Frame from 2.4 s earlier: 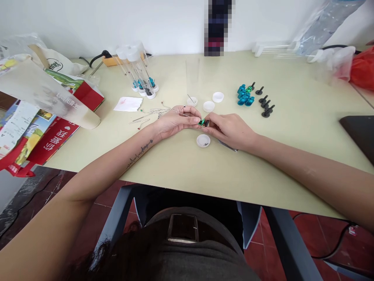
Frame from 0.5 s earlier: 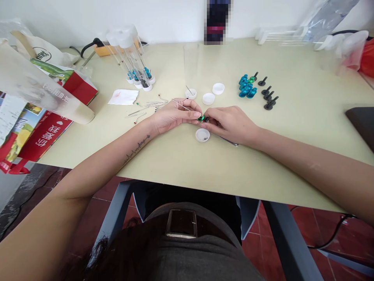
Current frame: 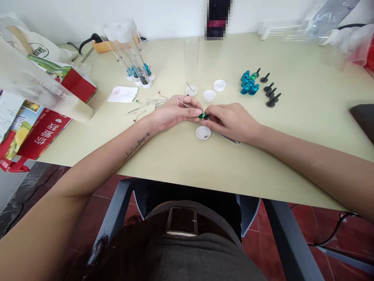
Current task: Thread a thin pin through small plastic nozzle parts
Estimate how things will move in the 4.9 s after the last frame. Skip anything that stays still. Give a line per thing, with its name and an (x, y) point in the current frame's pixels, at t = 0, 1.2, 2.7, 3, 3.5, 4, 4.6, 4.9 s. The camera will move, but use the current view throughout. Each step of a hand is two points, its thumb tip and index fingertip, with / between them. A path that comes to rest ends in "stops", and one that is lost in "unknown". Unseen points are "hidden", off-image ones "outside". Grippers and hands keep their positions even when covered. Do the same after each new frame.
right hand: (203, 122)/(211, 119) (203, 122)/(212, 120) (203, 123)/(210, 119) (203, 123)/(211, 119) (203, 123)/(210, 119) (204, 120)/(207, 114) (208, 114)/(207, 114) (209, 112)/(208, 113)

